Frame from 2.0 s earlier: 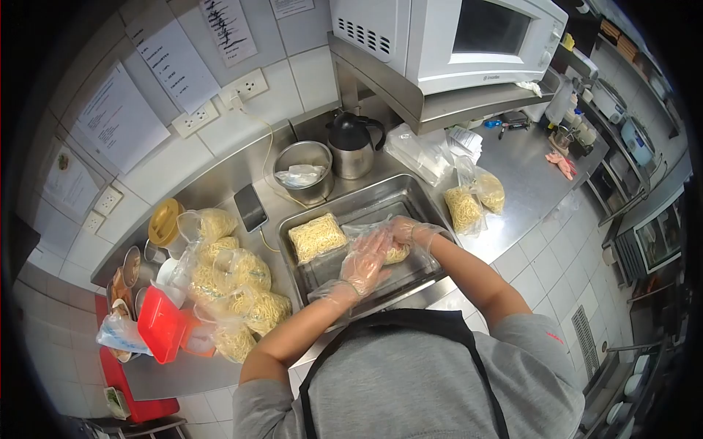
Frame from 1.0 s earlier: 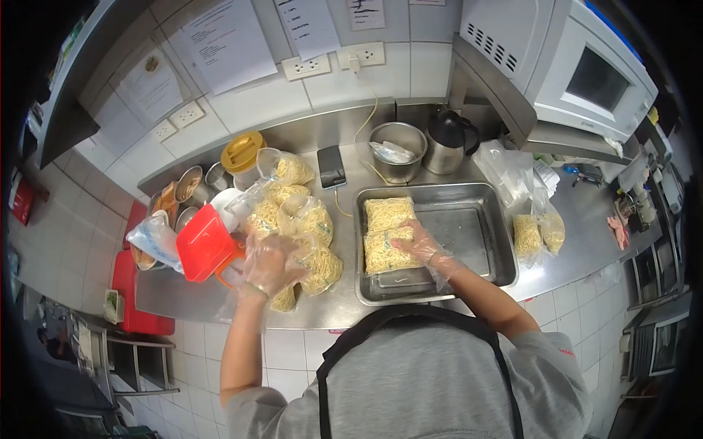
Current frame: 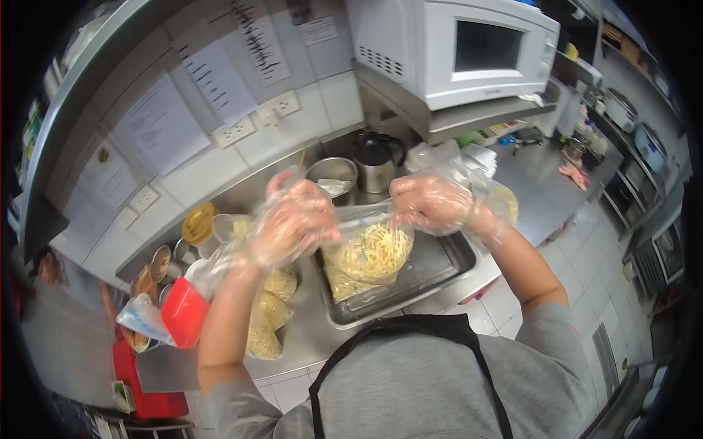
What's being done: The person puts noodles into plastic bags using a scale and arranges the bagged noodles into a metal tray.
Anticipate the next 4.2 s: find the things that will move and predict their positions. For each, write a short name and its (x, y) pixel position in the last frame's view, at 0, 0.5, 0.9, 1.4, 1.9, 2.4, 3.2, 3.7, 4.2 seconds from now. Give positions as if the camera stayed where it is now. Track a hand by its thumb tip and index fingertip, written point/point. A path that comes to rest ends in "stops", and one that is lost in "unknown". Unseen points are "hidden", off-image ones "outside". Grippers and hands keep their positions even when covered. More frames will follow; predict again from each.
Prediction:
clear bag of yellow noodles: (371, 250) (410, 235) (408, 232) (410, 247) (416, 247) (396, 228) (361, 302) stops
clear bag of yellow noodles: (279, 283) (279, 283) (279, 283) (279, 283) (279, 283) (279, 283) (279, 283) (282, 263) (381, 255)
left hand: (340, 247)/(328, 234) (389, 231)/(383, 218) (402, 236)/(395, 204) (396, 232)/(397, 238) (410, 247)/(417, 230) (403, 234)/(398, 220) (237, 280)/(236, 268) (271, 239)/(272, 240) (355, 236)/(352, 228)
right hand: (396, 229)/(406, 215) (431, 241)/(435, 191) (419, 222)/(415, 219) (421, 233)/(421, 240) (431, 247)/(427, 243) (406, 216)/(403, 215) (352, 300)/(344, 290) (323, 269)/(313, 231) (407, 234)/(413, 221)

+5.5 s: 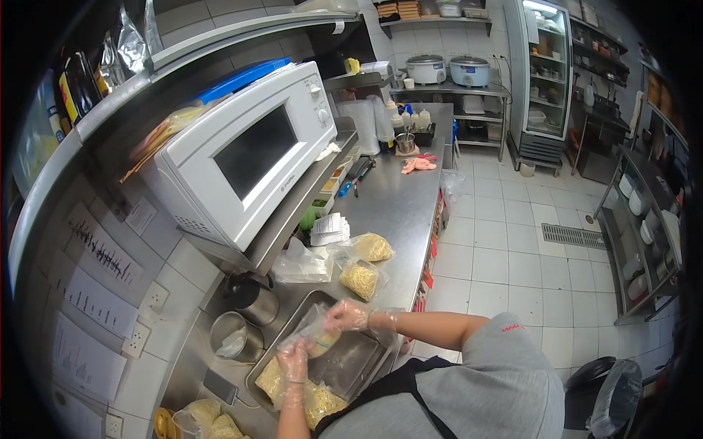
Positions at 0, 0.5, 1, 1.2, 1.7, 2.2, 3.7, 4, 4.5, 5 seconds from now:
clear bag of yellow noodles: (319, 338) (333, 345) (324, 336) (310, 333) (303, 323) (325, 349) (340, 392) stops
clear bag of yellow noodles: outside outside outside outside outside outside outside outside (259, 413) (272, 396)
left hand: (302, 341)/(305, 340) (308, 340)/(295, 323) (332, 349)/(319, 338) (325, 339)/(318, 331) (327, 323)/(322, 316) (304, 361)/(285, 360) outside outside (236, 426)/(227, 422) (252, 402)/(243, 390)
right hand: (326, 328)/(328, 327) (330, 334)/(337, 336) (317, 325)/(325, 322) (310, 328)/(311, 322) (312, 335)/(306, 320) (332, 361)/(309, 344) outside (233, 427)/(227, 421) (269, 397)/(253, 380) (260, 376)/(261, 375)

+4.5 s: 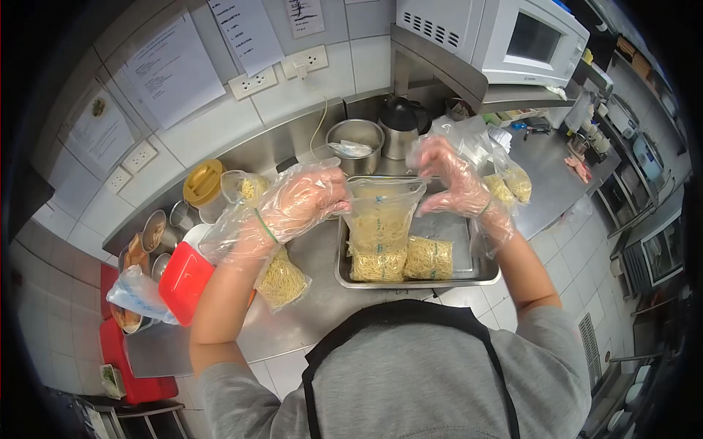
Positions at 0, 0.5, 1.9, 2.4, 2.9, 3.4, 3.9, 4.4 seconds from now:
clear bag of yellow noodles: (380, 217) (374, 214) (374, 190) (424, 219) (421, 232) stops
clear bag of yellow noodles: (252, 250) (252, 250) (252, 250) (252, 250) (252, 250) (266, 252) (284, 218) (381, 214)
left hand: (347, 211)/(339, 200) (360, 204)/(354, 188) (379, 195)/(373, 175) (299, 204)/(279, 174) (229, 226)/(213, 214) (258, 220)/(253, 215) (241, 213)/(236, 204) (354, 204)/(349, 194)
right hand: (417, 207)/(417, 180) (391, 188)/(387, 189) (391, 182)/(382, 188) (420, 222)/(416, 211) (341, 225)/(327, 200) (260, 243)/(238, 204) (300, 193)/(313, 172) (400, 215)/(392, 172)

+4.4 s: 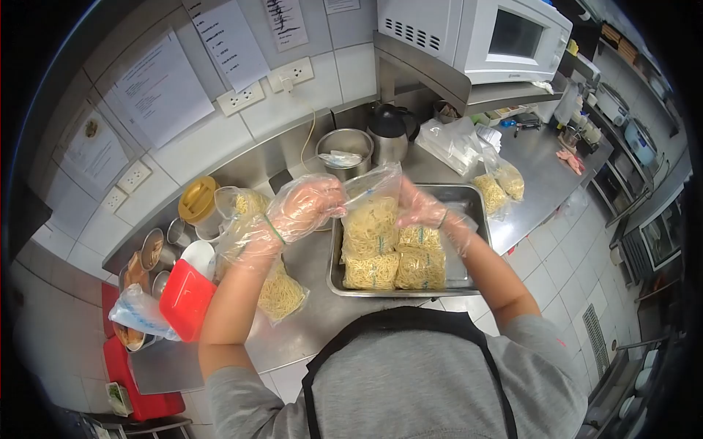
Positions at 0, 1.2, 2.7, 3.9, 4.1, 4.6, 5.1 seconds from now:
clear bag of yellow noodles: (371, 223) (374, 224) (405, 212) stops
clear bag of yellow noodles: (280, 295) (280, 295) (280, 295) (275, 296) (290, 285) (279, 272) (285, 272)
left hand: (343, 215)/(338, 205) (377, 241)/(384, 214) (339, 259)/(330, 234) (265, 287)/(248, 272) (269, 287)/(261, 281) (248, 275)/(243, 272) (263, 269)/(251, 259)
right hand: (390, 223)/(380, 181) (383, 220)/(391, 227) (399, 212)/(405, 204) (265, 281)/(261, 276) (291, 267)/(290, 260) (307, 245)/(305, 229) (289, 259)/(288, 254)

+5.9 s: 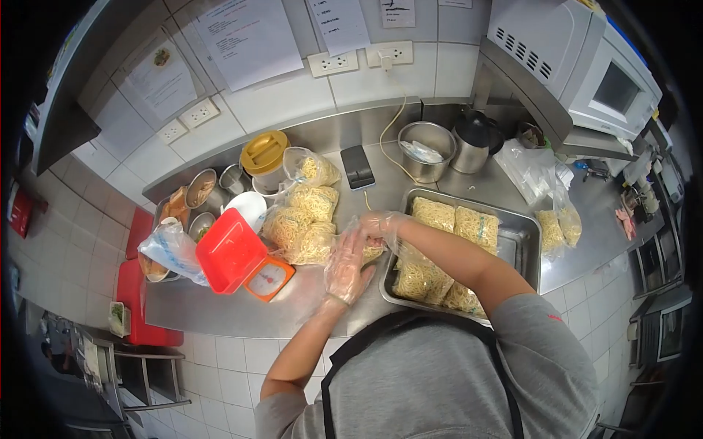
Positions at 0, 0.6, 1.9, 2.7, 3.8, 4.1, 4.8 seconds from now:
clear bag of yellow noodles: (365, 248) (421, 204) hidden hidden hidden hidden hidden
clear bag of yellow noodles: (314, 244) (314, 244) (311, 252) (340, 276) (333, 254) (329, 250) (353, 256)
left hand: (363, 261)/(354, 230) (410, 214)/(385, 187) (315, 264)/(305, 257) (306, 259)/(308, 255) (327, 263)/(294, 242) (316, 245)/(318, 239) (357, 269)/(347, 241)
right hand: (363, 239)/(373, 242) (416, 195)/(402, 185) (326, 263)/(319, 233) (323, 261)/(315, 255) (344, 243)/(342, 240) (339, 236)/(335, 233) (356, 248)/(361, 247)

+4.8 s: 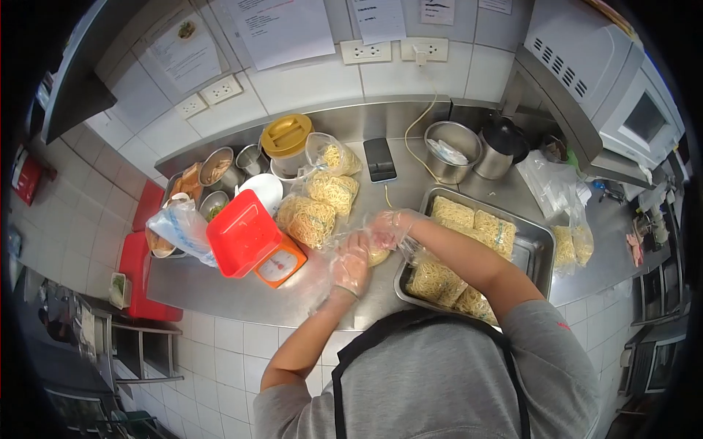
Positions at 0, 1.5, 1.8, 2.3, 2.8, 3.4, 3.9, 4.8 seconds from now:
clear bag of yellow noodles: (371, 251) (501, 266) stops
clear bag of yellow noodles: (335, 157) (335, 157) (347, 161) (364, 249) (366, 245) (350, 252) (347, 229) (362, 241)
left hand: (372, 264)/(365, 235) (333, 180)/(311, 160) (340, 146)/(338, 148) (352, 189)/(353, 189) (331, 224)/(329, 218) (327, 238)/(317, 223) (327, 235)/(329, 229) (356, 243)/(360, 226)
right hand: (372, 243)/(377, 242) (431, 233)/(417, 198) (405, 230)/(390, 200) (388, 216)/(379, 195) (373, 226)/(380, 213) (353, 247)/(353, 233) (360, 230)/(362, 226) (362, 238)/(370, 235)

